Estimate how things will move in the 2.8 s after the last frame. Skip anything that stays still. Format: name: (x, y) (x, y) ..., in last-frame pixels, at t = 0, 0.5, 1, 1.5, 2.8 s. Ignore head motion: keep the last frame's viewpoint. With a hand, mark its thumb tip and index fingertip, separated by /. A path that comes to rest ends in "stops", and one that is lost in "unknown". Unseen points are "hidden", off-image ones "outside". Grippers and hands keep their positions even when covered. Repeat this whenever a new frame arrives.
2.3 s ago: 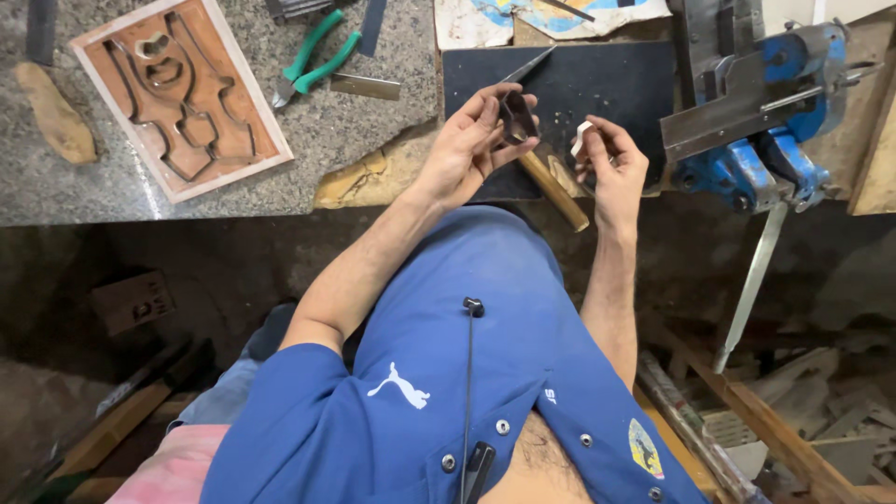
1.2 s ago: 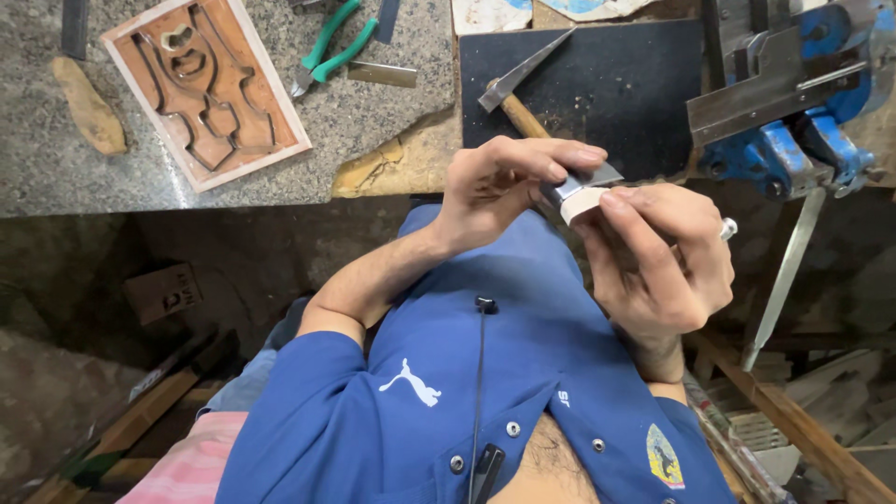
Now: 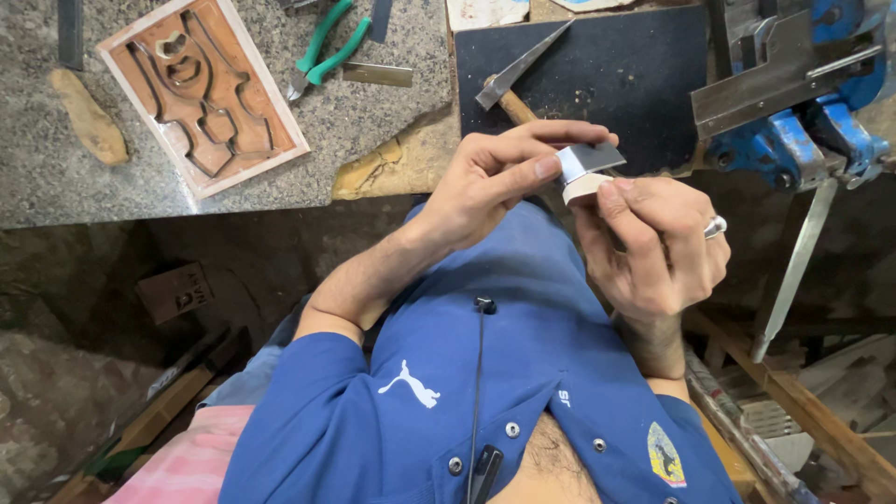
bent steel strip: (588, 160) (582, 170) (581, 155) (585, 157) (473, 29)
small white-edged wooden template: (585, 189) (578, 199) (574, 180) (582, 185) (587, 123)
left hand: (544, 165)/(570, 178) (545, 180)/(575, 169) (537, 160)/(577, 163) (534, 162)/(563, 172) (476, 80)/(460, 77)
right hand: (582, 185)/(602, 180) (577, 192)/(594, 193) (569, 180)/(595, 164) (569, 186)/(613, 160) (585, 135)/(605, 122)

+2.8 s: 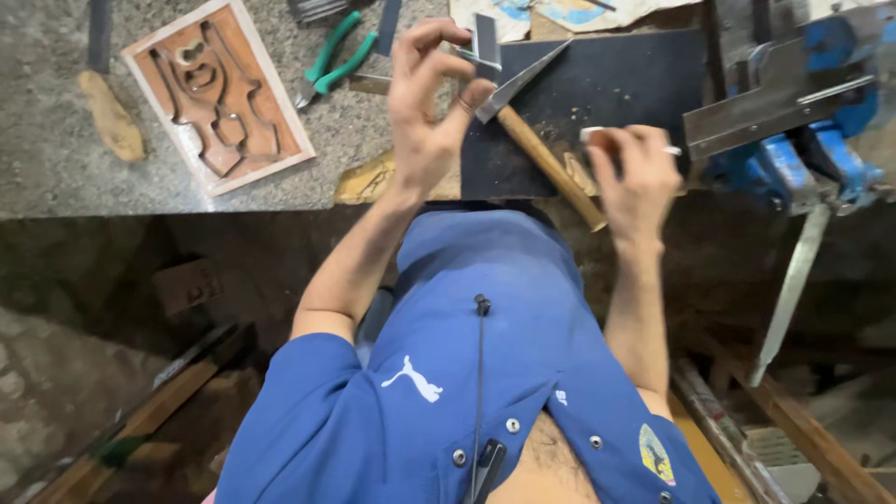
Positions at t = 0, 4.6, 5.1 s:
small white-edged wooden template: (595, 137) (547, 146) (547, 146)
steel lever of the blue bending machine: (790, 291) (692, 368) (730, 285)
right hand: (593, 149)/(613, 137) (675, 422)/(695, 429) (699, 317)/(725, 312)

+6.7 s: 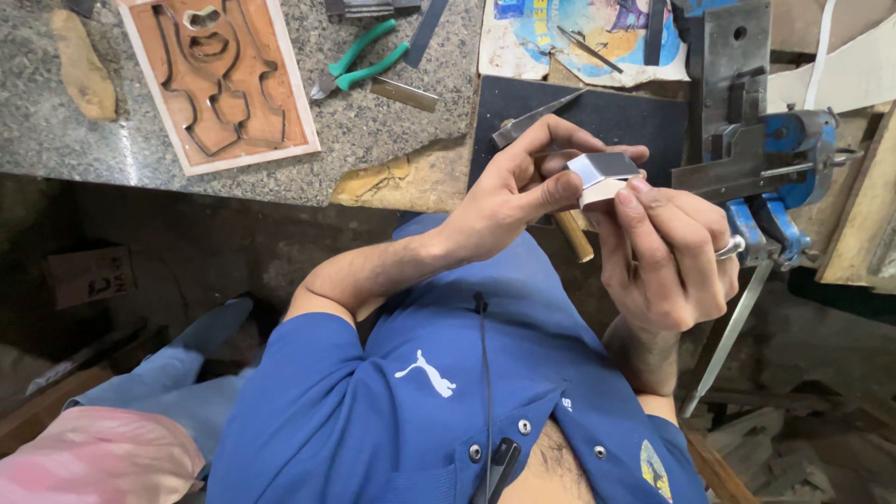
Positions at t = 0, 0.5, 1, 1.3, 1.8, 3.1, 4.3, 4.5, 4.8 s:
bent steel strip: (602, 168) (598, 178) (593, 170) (578, 162) (585, 170) (581, 156) (492, 81) (498, 86) (506, 95)
small white-edged wooden template: (602, 193) (596, 206) (586, 195) (580, 187) (585, 191) (567, 166) hidden hidden hidden
wooden-handled hammer: (564, 220) (564, 220) (564, 220) (564, 220) (564, 220) (564, 220) (598, 250) (604, 220) (583, 126)
left hand: (572, 178)/(598, 157) (568, 186)/(582, 196) (555, 181)/(570, 192) (545, 178)/(584, 165) (564, 200)/(570, 155) (547, 182)/(560, 140) (490, 100)/(474, 82) (501, 103)/(473, 69) (509, 113)/(478, 60)
right hand: (602, 195)/(622, 188) (593, 204)/(614, 198) (584, 198)/(601, 185) (589, 226)/(644, 165) (598, 206)/(622, 162) (573, 180)/(614, 159) (594, 260)/(599, 243) (612, 246)/(630, 207) (610, 183)/(628, 121)

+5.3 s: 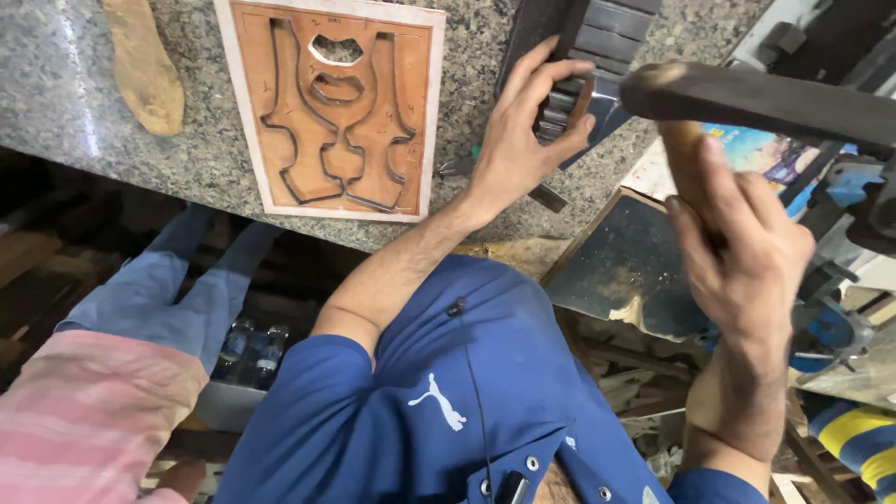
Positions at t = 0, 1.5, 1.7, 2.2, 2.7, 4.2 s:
bent steel strip: (595, 101) (575, 86) (563, 66) (573, 147) (557, 160) (553, 46)
small white-edged wooden template: hidden hidden hidden (569, 156) (556, 184) hidden
wooden-handled hammer: (689, 161) (639, 236) (607, 249) (638, 201) (638, 201) (597, 248)
left hand: (586, 124)/(583, 64) (579, 106)/(565, 48) (573, 82)/(567, 37) (558, 167)/(577, 126) (555, 173)/(574, 153) (547, 72)/(550, 18)
right hand: (668, 193)/(703, 137) (628, 247)/(660, 209) (598, 250)/(622, 222) (571, 187)/(600, 157) (564, 198)/(581, 169) (591, 241)/(606, 217)

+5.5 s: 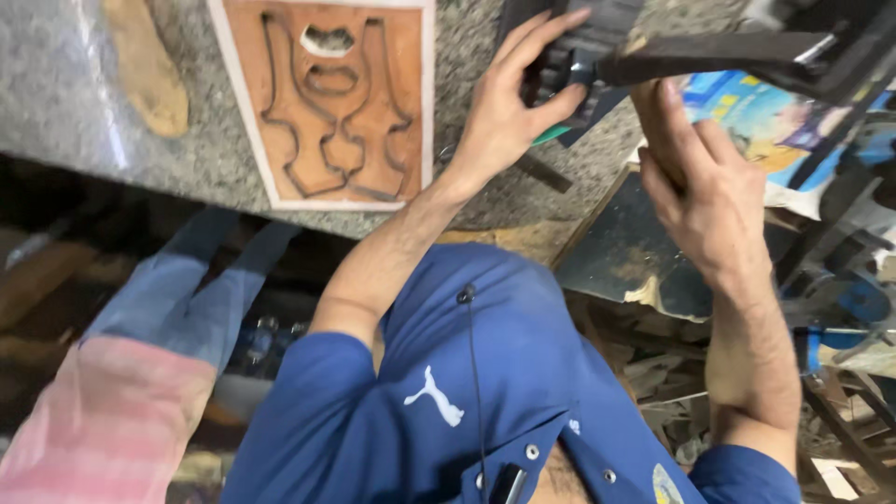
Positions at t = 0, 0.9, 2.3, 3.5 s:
bent steel strip: (585, 67) (587, 139) (625, 245) (587, 167)
small white-edged wooden template: hidden (582, 165) (615, 276) (604, 170)
wooden-handled hammer: (655, 119) (640, 249) stops
left hand: (579, 96)/(576, 23) (564, 165)/(593, 118) (573, 264)/(607, 215) (576, 181)/(576, 170)
right hand: (656, 169)/(679, 96) (582, 197)/(621, 195) (651, 296)/(615, 240) (613, 201)/(588, 166)

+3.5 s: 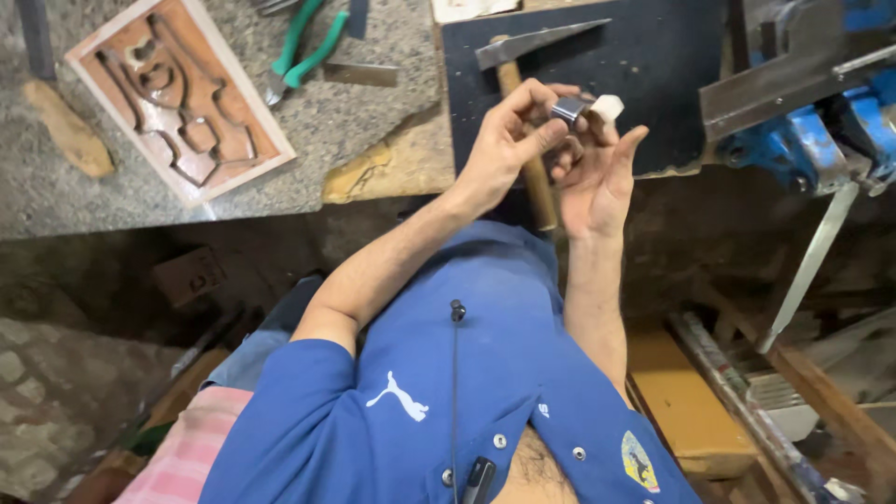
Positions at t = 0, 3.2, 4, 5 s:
bent steel strip: (567, 109) hidden (620, 70) (627, 105)
small white-edged wooden template: (605, 109) (482, 146) (674, 116) (655, 145)
steel lever of the blue bending machine: (809, 266) (680, 311) (807, 268) (807, 268)
left hand: (559, 128)/(560, 119) (576, 24)/outside (578, 74)/(622, 48) (594, 125)/(637, 82)
right hand: (633, 135)/(593, 116) (661, 338)/(683, 345) (663, 130)/(688, 105) (667, 136)/(698, 117)

